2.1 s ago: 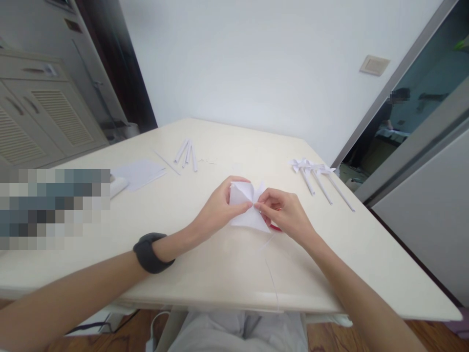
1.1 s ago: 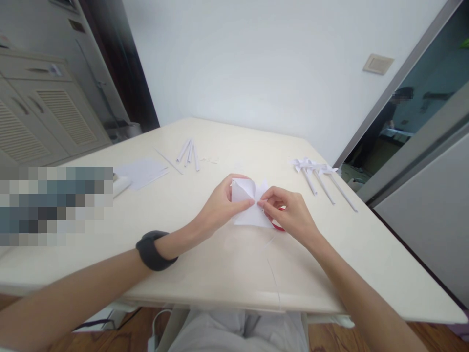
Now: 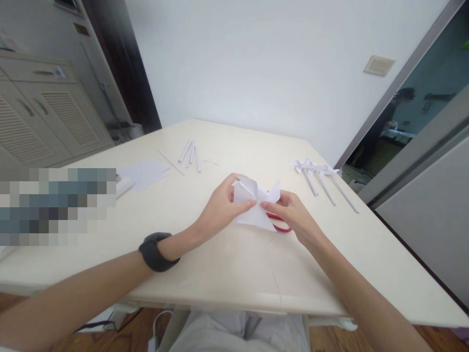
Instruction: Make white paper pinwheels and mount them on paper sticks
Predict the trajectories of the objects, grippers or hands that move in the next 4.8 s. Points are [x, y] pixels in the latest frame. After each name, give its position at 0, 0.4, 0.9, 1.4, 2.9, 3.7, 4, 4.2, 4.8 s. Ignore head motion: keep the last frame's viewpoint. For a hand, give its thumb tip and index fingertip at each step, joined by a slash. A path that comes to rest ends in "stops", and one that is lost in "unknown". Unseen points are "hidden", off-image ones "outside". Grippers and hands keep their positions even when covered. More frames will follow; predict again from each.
white paper pinwheel: [256, 203] [259, 203] [267, 195] [266, 195] [268, 194] [257, 198] [258, 198] stops
left hand: [257, 200]/[252, 186] [257, 202]/[255, 185] [260, 221]/[264, 174] [259, 214]/[260, 188] [263, 220]/[270, 185] [269, 219]/[266, 186] [267, 209]/[262, 185] [267, 206]/[260, 185] [263, 208]/[264, 203]
right hand: [263, 204]/[260, 205] [263, 200]/[264, 204] [273, 194]/[271, 198] [273, 193]/[270, 195] [275, 193]/[272, 195] [263, 203]/[259, 196] [262, 203]/[259, 202] stops

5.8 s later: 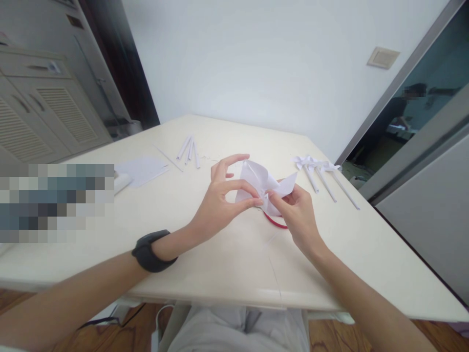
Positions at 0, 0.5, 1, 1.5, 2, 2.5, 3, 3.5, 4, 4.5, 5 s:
left hand: [263, 202]/[259, 201] [259, 198]/[255, 198] [259, 195]/[253, 201] [257, 196]/[250, 199] [257, 195]/[248, 199] [257, 195]/[249, 200] [248, 185]/[239, 183] [248, 194]/[255, 194] [256, 196]/[260, 193] [259, 194]/[249, 190] [258, 192]/[248, 183]

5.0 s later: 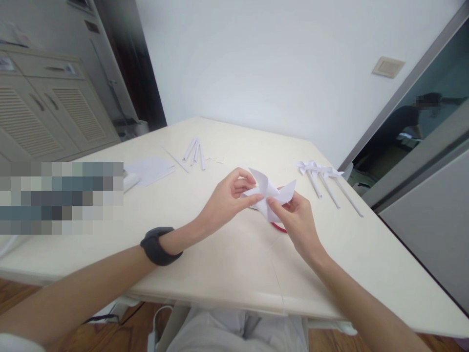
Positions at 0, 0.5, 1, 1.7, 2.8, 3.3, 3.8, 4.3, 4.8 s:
left hand: [265, 196]/[255, 187] [260, 188]/[255, 192] [271, 214]/[258, 207] [268, 204]/[253, 206] [264, 201]/[251, 197] [264, 199]/[251, 194] [261, 197]/[248, 191] [261, 198]/[248, 192] [257, 198]/[247, 191]

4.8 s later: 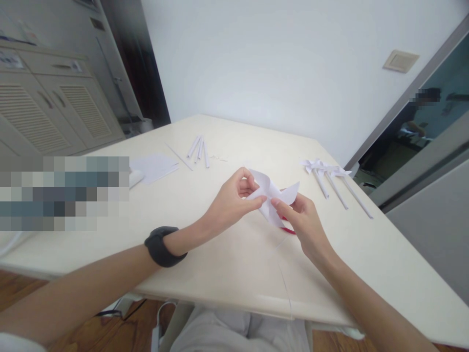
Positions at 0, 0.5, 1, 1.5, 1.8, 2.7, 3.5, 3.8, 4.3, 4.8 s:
white paper pinwheel: [270, 197] [271, 198] [270, 199] [258, 194] [215, 142] [185, 133] [244, 195] [251, 208] [255, 217] [253, 218]
small metal pin: hidden hidden hidden hidden hidden hidden [272, 172] [276, 184] [257, 203] [255, 210]
left hand: [265, 198]/[254, 190] [268, 199]/[255, 191] [269, 200]/[261, 187] [254, 193]/[258, 183] [215, 146]/[217, 141] [183, 132]/[185, 135] [244, 192]/[250, 191] [252, 207]/[254, 207] [255, 214]/[261, 212] [254, 214]/[258, 215]
right hand: [275, 199]/[271, 201] [275, 200]/[273, 204] [271, 200]/[270, 204] [282, 177]/[272, 185] [254, 162]/[253, 166] unknown

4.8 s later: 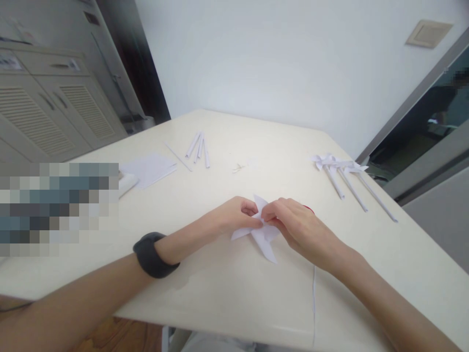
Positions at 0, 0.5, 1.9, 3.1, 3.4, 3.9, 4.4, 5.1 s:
left hand: [262, 224]/[266, 225] [261, 225]/[261, 228] [272, 222]/[273, 220] [272, 226]/[266, 226] [270, 227]/[261, 226] [269, 227]/[263, 227] [268, 230]/[269, 228] [268, 232]/[269, 230]
right hand: [281, 220]/[267, 223] [273, 227]/[264, 231] [270, 219]/[280, 224] [272, 217]/[275, 224] [270, 220]/[274, 227] [270, 218]/[274, 227] [269, 222]/[271, 229] [273, 223]/[271, 229]

